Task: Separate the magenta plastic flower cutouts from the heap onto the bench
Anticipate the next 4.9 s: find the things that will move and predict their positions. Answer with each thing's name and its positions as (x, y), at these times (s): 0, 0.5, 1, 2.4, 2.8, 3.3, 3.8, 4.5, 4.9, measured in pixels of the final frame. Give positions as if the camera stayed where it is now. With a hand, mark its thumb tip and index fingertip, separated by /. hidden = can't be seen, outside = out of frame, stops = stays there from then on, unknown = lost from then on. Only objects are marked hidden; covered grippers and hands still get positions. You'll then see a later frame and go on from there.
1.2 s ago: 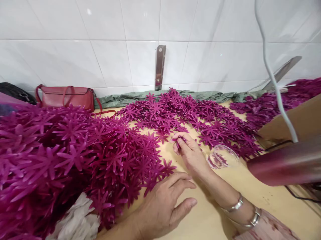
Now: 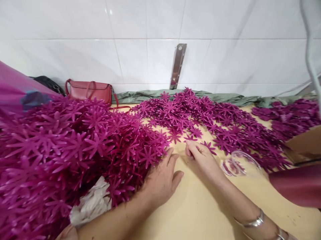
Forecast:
magenta plastic flower cutout: (191, 148) (189, 152) (190, 146) (181, 152) (175, 152) (178, 155) (178, 154) (180, 157) (178, 157)
left hand: (182, 171)/(179, 156) (181, 172)/(178, 155) (181, 171)/(178, 155) (175, 156)/(173, 142) (175, 154)/(173, 146) (179, 156)/(174, 146) (174, 152)/(173, 144) (180, 161)/(181, 148) (177, 153)/(179, 148)
right hand: (184, 140)/(191, 156) (184, 142)/(181, 137) (180, 147)/(184, 139) (177, 147)/(178, 145) (175, 154)/(171, 144) (246, 159)/(243, 167) (240, 163)/(235, 161) (186, 159)/(187, 151) (189, 167)/(180, 165)

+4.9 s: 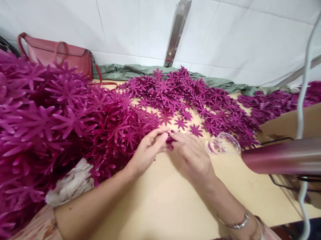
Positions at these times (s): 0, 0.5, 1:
magenta plastic flower cutout: (169, 138) (171, 135) (176, 139)
left hand: (169, 133)/(171, 129) (169, 135)/(169, 126) (174, 141)/(174, 132)
right hand: (179, 147)/(171, 145) (174, 150)/(171, 131) (180, 141)/(178, 140)

